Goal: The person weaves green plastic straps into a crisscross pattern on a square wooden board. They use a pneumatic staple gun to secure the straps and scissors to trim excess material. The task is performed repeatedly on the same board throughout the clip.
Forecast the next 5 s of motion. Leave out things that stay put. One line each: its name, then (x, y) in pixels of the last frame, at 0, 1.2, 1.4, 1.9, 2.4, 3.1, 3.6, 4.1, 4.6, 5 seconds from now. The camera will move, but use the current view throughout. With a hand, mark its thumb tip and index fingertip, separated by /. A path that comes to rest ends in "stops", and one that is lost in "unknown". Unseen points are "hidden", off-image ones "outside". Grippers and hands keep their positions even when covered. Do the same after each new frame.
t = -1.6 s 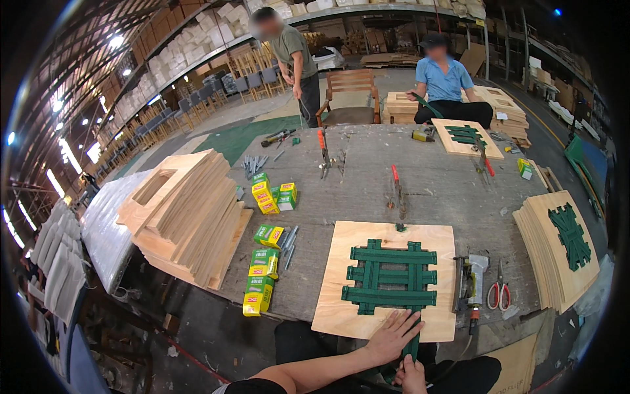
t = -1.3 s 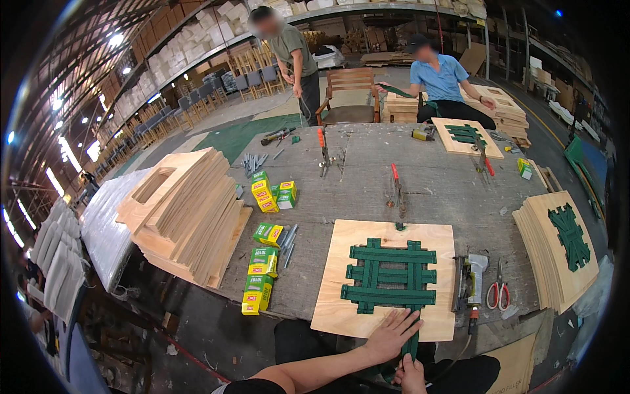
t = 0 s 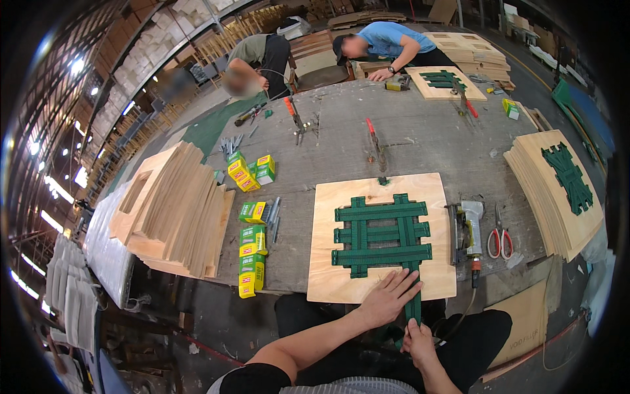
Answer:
right hand: (412, 317)/(407, 334) (402, 322)/(397, 336) (400, 320)/(397, 335) (403, 314)/(399, 328) (404, 312)/(400, 324) (401, 314)/(400, 307) (404, 309)/(403, 311) (404, 306)/(399, 314) stops

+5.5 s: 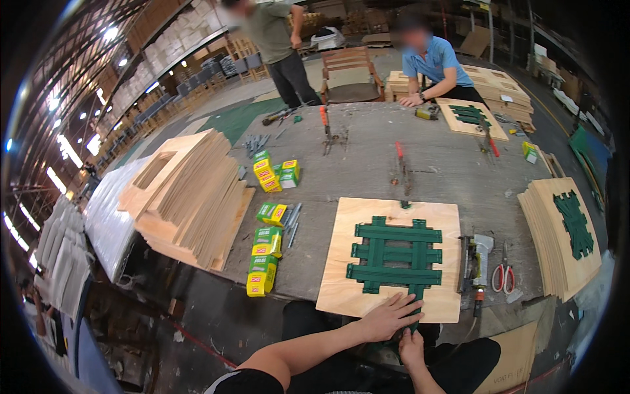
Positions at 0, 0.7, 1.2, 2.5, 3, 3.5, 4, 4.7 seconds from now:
right hand: (406, 328)/(400, 334) (407, 328)/(401, 335) (403, 329)/(396, 338) (404, 338)/(397, 347) (406, 340)/(400, 349) (406, 341)/(399, 351) (406, 341)/(400, 351) (400, 327)/(397, 327)

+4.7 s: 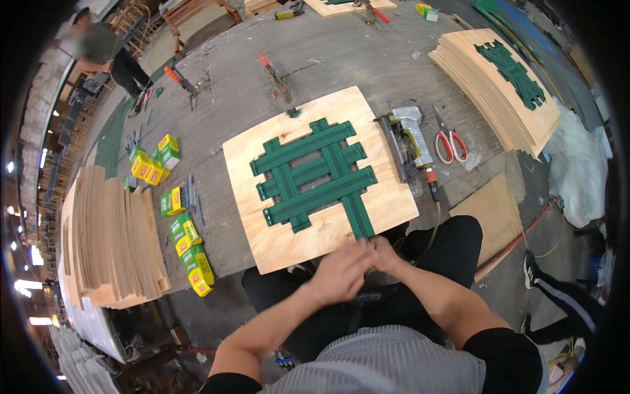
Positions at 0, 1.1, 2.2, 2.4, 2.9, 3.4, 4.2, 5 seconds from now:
long green webbing strap: (360, 223) (354, 220) (370, 212) (373, 216) (372, 216) (380, 218) (369, 209) (360, 240)
pneumatic staple gun: (411, 139) (411, 139) (426, 206) (405, 228) (394, 230) (394, 237) (381, 239) (409, 233)
left hand: (360, 269)/(374, 251) (359, 230)/(354, 212) (369, 226)/(363, 210) (368, 231)/(365, 215) (369, 227)/(367, 211) (373, 234)/(371, 223) (370, 228)/(367, 215) (354, 227)/(366, 230)
right hand: (360, 240)/(358, 240) (408, 167)/(413, 166) (407, 188)/(413, 181) (386, 219)/(391, 210) (373, 225)/(379, 219) (373, 229)/(378, 226) (359, 235)/(364, 229) (391, 222)/(398, 211)

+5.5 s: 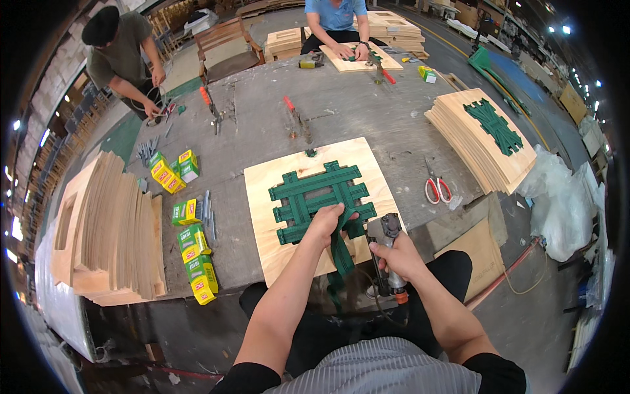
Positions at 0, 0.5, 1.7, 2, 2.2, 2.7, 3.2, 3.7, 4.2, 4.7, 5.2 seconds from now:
long green webbing strap: (341, 248) (342, 249) (338, 255) (355, 234) (354, 236) (355, 244) (356, 253) (342, 248) (338, 251) (337, 251) (328, 246)
pneumatic staple gun: (388, 252) (383, 251) (392, 244) (405, 212) (396, 190) (397, 182) stops
red-handled scissors: (435, 185) (435, 185) (435, 185) (435, 185) (435, 185) (433, 180) (446, 191) (400, 236) (388, 237) (380, 240) (435, 188)
left hand: (342, 202)/(352, 209) (346, 202)/(356, 207) (339, 207)/(343, 216) (359, 238)/(354, 238) (357, 238)/(353, 239) (358, 241)/(354, 238) (358, 234)/(353, 233) (340, 212)/(346, 217) (335, 215)/(341, 220) (330, 220)/(336, 224) (315, 234)/(318, 230)
right hand: (371, 246)/(376, 241) (368, 248)/(372, 244) (384, 231)/(385, 231) (397, 193)/(398, 199) (387, 174)/(387, 181) (419, 179)/(427, 178) (443, 193)/(444, 175) (401, 243)/(397, 225) (390, 244)/(384, 231) (378, 246)/(375, 231) (425, 200)/(428, 181)

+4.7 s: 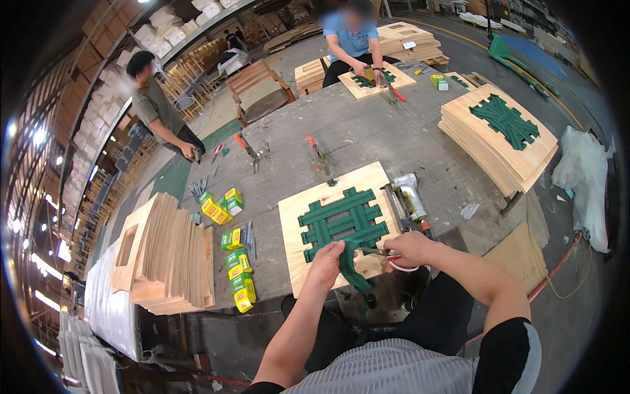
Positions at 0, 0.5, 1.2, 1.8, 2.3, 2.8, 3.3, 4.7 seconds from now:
long green webbing strap: (349, 267) (328, 261) (383, 235) (387, 253) (358, 289) (352, 269) (345, 250) (342, 242)
red-handled scissors: (390, 255) (441, 200) (445, 207) stops
left hand: (341, 240)/(348, 243) (317, 252)/(320, 248) (375, 294)/(378, 283) (383, 300)/(388, 301) (339, 267)/(359, 264) (334, 226)/(334, 226) (342, 229)/(338, 223) (325, 203)/(327, 203)
right hand: (391, 261)/(388, 248) (433, 213)/(436, 194) (398, 227)/(393, 229) (392, 236)/(379, 242) (357, 315)/(354, 322) (360, 306)/(356, 312) (345, 265)/(347, 254) (343, 276)/(339, 273)

